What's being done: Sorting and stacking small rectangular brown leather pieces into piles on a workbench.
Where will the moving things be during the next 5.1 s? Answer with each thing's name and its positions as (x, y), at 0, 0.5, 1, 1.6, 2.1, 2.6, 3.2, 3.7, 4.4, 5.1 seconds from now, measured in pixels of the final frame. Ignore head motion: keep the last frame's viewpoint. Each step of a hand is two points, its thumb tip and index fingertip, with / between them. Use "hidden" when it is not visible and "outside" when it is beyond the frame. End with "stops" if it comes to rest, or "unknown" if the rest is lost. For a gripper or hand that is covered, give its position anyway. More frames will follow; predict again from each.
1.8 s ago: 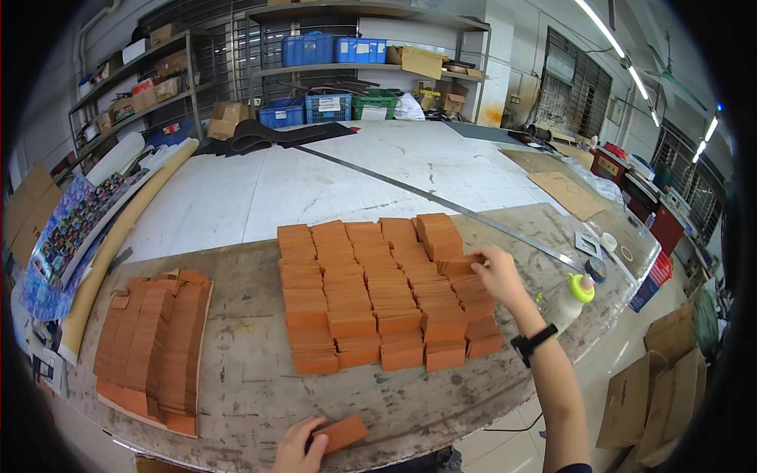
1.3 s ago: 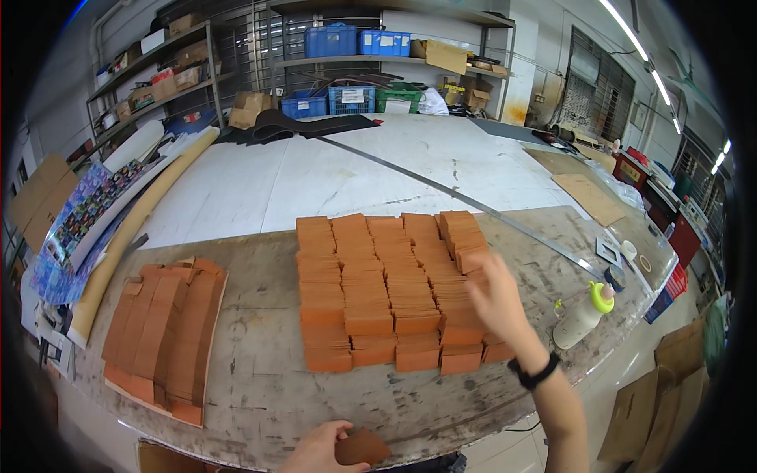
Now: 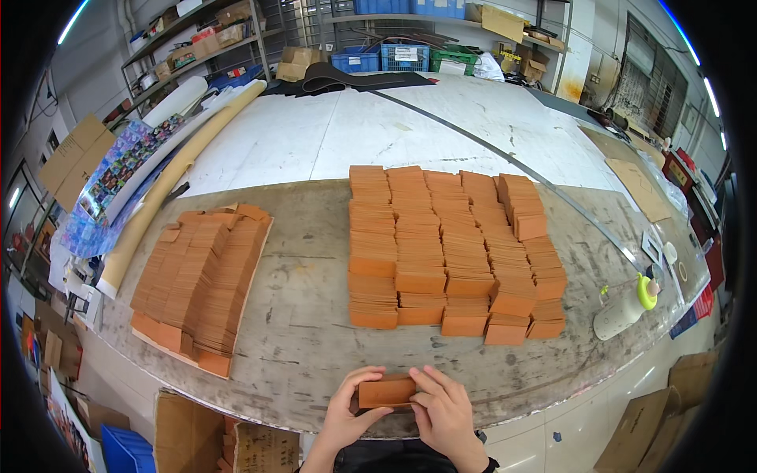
right hand: (416, 405)/(417, 399) (415, 407)/(410, 399) (415, 405)/(414, 393) (414, 407)/(408, 398) (418, 410)/(412, 400) (413, 414)/(406, 402) (416, 416)/(409, 407) (415, 414)/(405, 401) (418, 414)/(409, 401) (454, 393)/(464, 363)

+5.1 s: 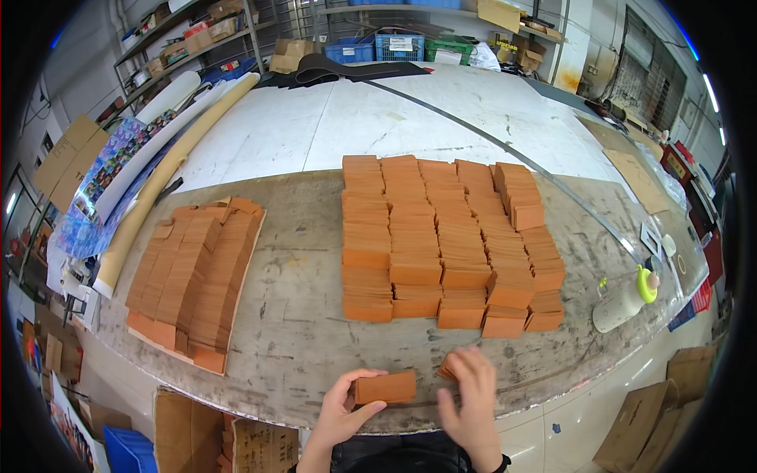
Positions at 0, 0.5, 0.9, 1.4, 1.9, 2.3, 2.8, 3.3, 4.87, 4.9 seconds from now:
stack of brown leather pieces: (386, 388) (388, 390) (368, 392) (385, 390) (388, 388) (389, 389) (379, 383) (383, 386) (387, 392) (388, 392)
fanned bunch of brown leather pieces: (451, 367) (456, 368) (468, 373) stops
left hand: (385, 403)/(375, 373) (387, 403)/(379, 376) (385, 403)/(373, 376) (387, 403)/(378, 375) (383, 403)/(372, 373) (384, 404)/(369, 371) (374, 398)/(356, 364) (382, 399)/(367, 367) (386, 403)/(376, 374) (387, 403)/(377, 374)
right hand: (452, 387)/(462, 357) (461, 381)/(467, 377) (386, 404)/(381, 382) (415, 396)/(412, 392) (415, 406)/(411, 399) (413, 411)/(411, 403) (473, 388)/(484, 368) (446, 382)/(458, 380) (416, 408)/(410, 398) (415, 410)/(409, 401)

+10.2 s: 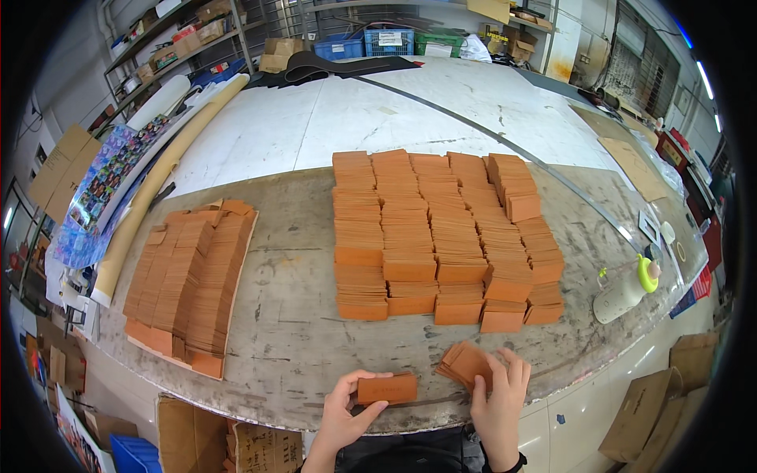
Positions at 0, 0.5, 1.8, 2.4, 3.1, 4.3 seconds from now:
right hand: (480, 385)/(485, 361) (412, 398)/(416, 375) (415, 395)/(420, 378) (417, 397)/(419, 382) (417, 397)/(415, 390) (414, 413)/(417, 409)

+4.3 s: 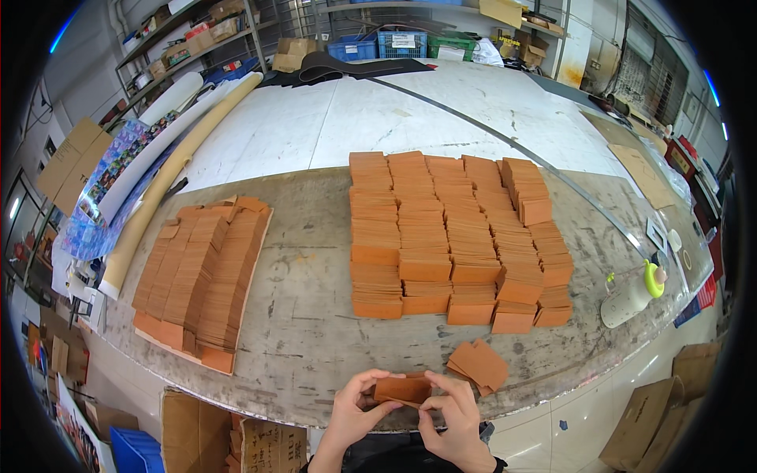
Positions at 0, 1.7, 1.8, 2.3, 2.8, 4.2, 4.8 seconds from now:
stack of brown leather pieces: (402, 390) (361, 393) (396, 389) stops
left hand: (398, 401)/(387, 372) (389, 406)/(370, 370) (392, 402)/(371, 365) (391, 401)/(383, 365) stops
right hand: (424, 411)/(427, 407) (369, 410)/(365, 383) (410, 389)/(413, 356) (424, 397)/(427, 383) (427, 393)/(427, 390) (425, 407)/(420, 401) (423, 405)/(417, 397)

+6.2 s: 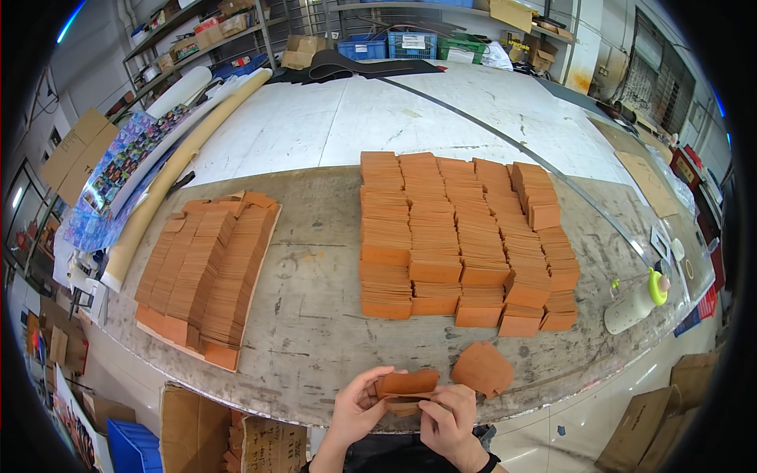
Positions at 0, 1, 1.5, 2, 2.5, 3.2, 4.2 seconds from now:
right hand: (426, 410)/(423, 404) (432, 403)/(428, 398) (429, 403)/(423, 392) (429, 404)/(424, 395) (427, 407)/(422, 395) (429, 401)/(422, 385) (424, 409)/(420, 396)

